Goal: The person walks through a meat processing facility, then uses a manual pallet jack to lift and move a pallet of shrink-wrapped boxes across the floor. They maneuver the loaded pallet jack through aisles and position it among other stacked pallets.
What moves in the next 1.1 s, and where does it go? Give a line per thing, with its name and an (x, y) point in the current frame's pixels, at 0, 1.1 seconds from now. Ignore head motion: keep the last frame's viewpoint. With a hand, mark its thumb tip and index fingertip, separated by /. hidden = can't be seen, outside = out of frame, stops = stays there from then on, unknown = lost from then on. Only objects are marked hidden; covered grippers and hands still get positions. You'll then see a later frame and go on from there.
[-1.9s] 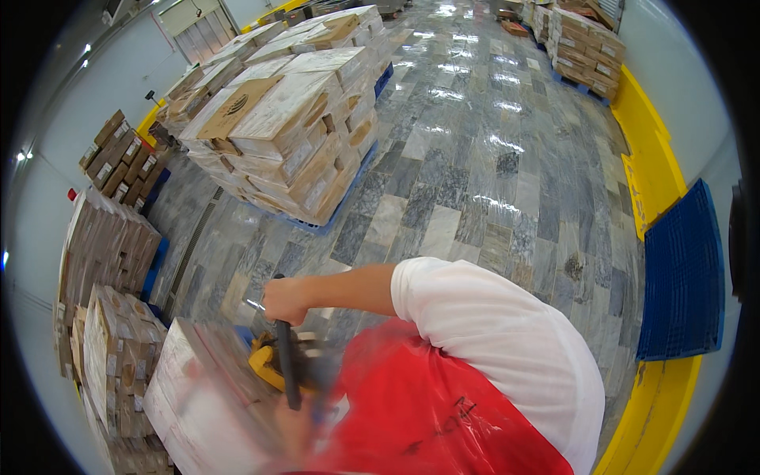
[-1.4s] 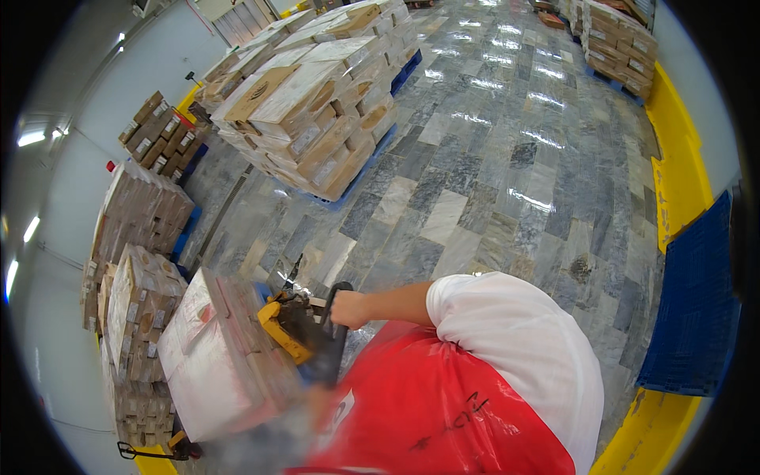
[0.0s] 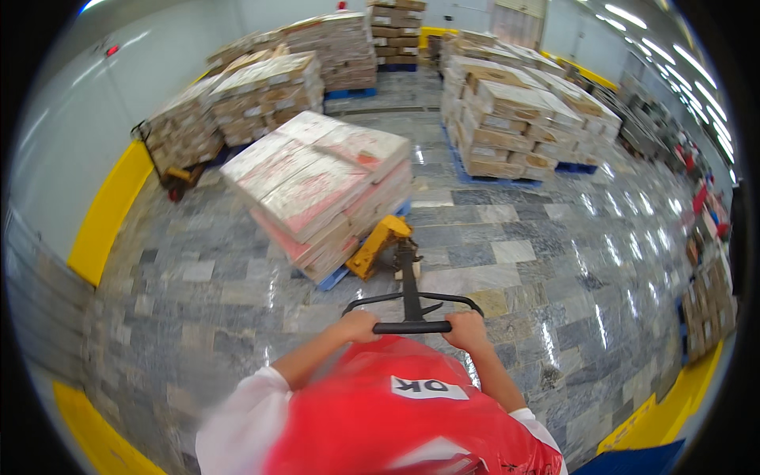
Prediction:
yellow pallet jack with black handle: (405, 261) (285, 396)
pallet of shrink-wrapped white and pink boxes: (323, 190) (222, 288)
left hand: (378, 338)/(371, 332) (265, 453)/(268, 445)
right hand: (445, 330)/(449, 326) outside

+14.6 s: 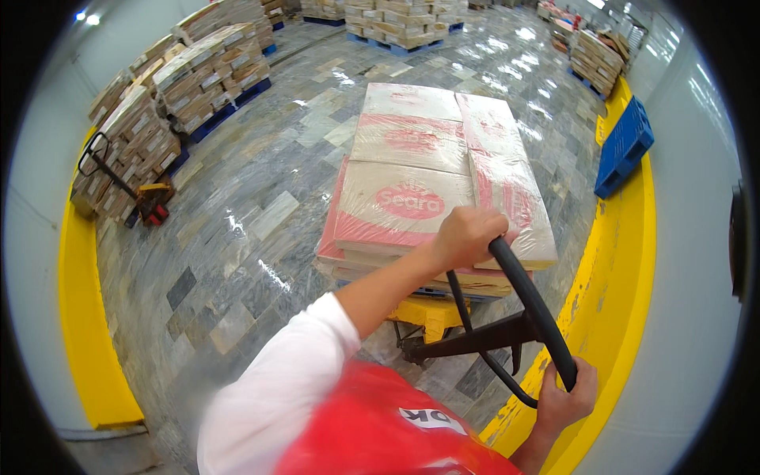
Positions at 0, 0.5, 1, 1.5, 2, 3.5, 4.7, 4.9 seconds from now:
yellow pallet jack with black handle: (449, 342) (504, 316) (536, 236) (546, 153) (521, 85) (391, 11) (326, 2) (312, 2)
pallet of shrink-wrapped white and pink boxes: (430, 184) (466, 195) (472, 136) (476, 78) (470, 34) outside outside outside
left hand: (513, 237)/(498, 236) (548, 197)/(539, 200) (556, 138)/(555, 139) (541, 81)/(541, 81) (492, 37)/(491, 38) outside outside outside
right hand: (564, 360)/(575, 363) (597, 285)/(607, 281) (617, 181)/(621, 184) (595, 104)/(595, 104) (532, 46)/(533, 46) outside outside outside

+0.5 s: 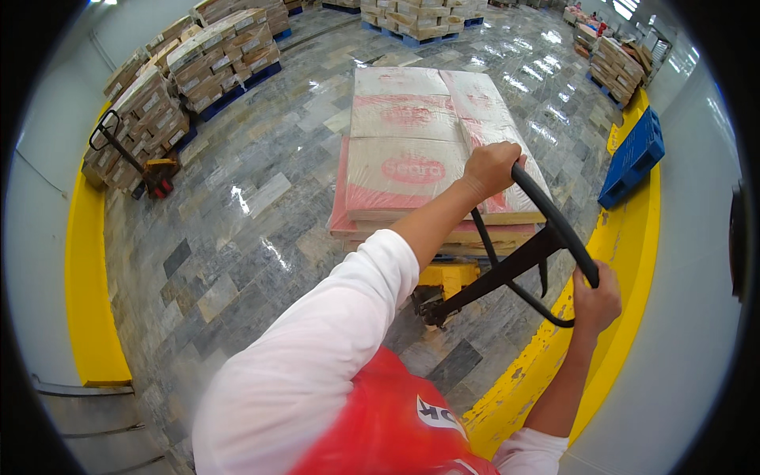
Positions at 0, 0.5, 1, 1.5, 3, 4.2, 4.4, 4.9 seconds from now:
yellow pallet jack with black handle: (465, 294) (518, 215) (537, 133) (515, 67) outside outside outside outside
pallet of shrink-wrapped white and pink boxes: (425, 154) (452, 109) (465, 56) (464, 18) outside outside outside outside
left hand: (522, 161)/(511, 164) (543, 112)/(541, 112) (533, 60)/(533, 60) (487, 20)/(485, 21) outside outside outside outside
right hand: (582, 270)/(595, 266) (615, 165)/(619, 168) (595, 90)/(595, 90) (532, 33)/(534, 33) outside outside outside outside

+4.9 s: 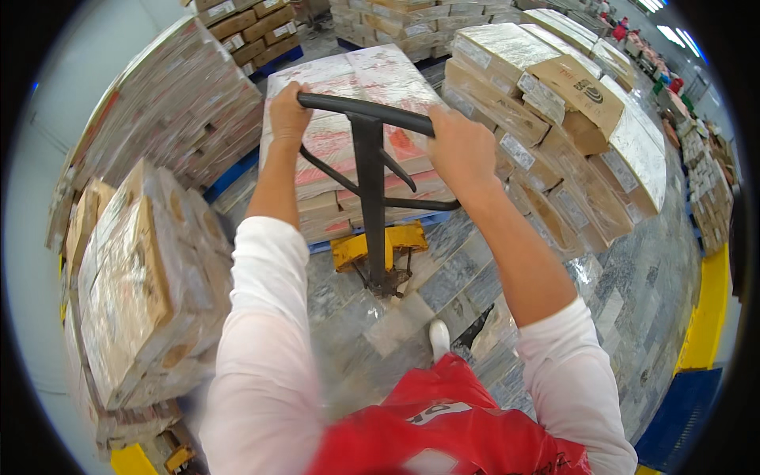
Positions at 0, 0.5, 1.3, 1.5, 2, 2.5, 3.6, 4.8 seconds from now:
yellow pallet jack with black handle: (376, 243) (405, 123) (383, 63) (377, 53) (355, 44) (354, 38) (345, 36) (341, 43)
pallet of shrink-wrapped white and pink boxes: (344, 131) (352, 98) (346, 68) (317, 68) (316, 63) (313, 73) (317, 64) (314, 65)
left hand: (310, 88)/(301, 97) (324, 47)/(320, 52) (336, 18)/(334, 17) (341, 14)/(339, 14) (307, 20)/(305, 21) (303, 17)/(300, 16) (322, 16)/(320, 17) (331, 21)/(331, 19)
right hand: (440, 131)/(440, 128) (428, 42)/(428, 39) (410, 6)/(408, 4) (402, 3)/outside (361, 4)/(361, 2) outside/(363, 1) (376, 11)/(378, 8) (372, 19)/(374, 18)

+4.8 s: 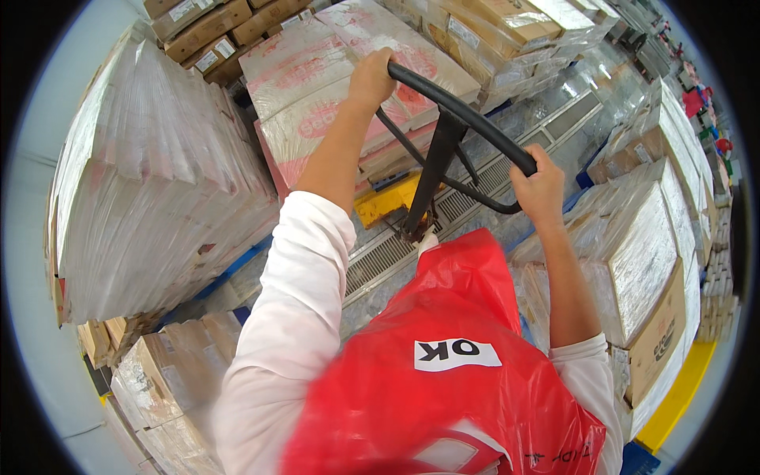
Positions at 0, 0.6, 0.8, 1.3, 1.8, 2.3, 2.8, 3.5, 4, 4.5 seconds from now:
yellow pallet jack with black handle: (422, 198) (416, 204) (422, 204) (439, 217) (432, 227) (422, 222) (424, 219) (423, 220) (423, 219) (428, 226)
left hand: (391, 70)/(393, 64) (387, 74)/(389, 69) (390, 76)/(392, 70) (385, 82)/(389, 77) (385, 86)/(386, 83) (384, 89)/(385, 83) (386, 90)/(387, 84) (388, 91)/(389, 86) (389, 92)/(390, 87) (401, 102)/(403, 94)
right hand: (518, 164)/(523, 157) (516, 168)/(521, 160) (519, 172)/(524, 161) (516, 182)/(524, 171) (515, 183)/(521, 172) (514, 177)/(519, 165) (514, 178)/(519, 165) (516, 179)/(520, 170) (514, 184)/(520, 174) (525, 199)/(529, 190)

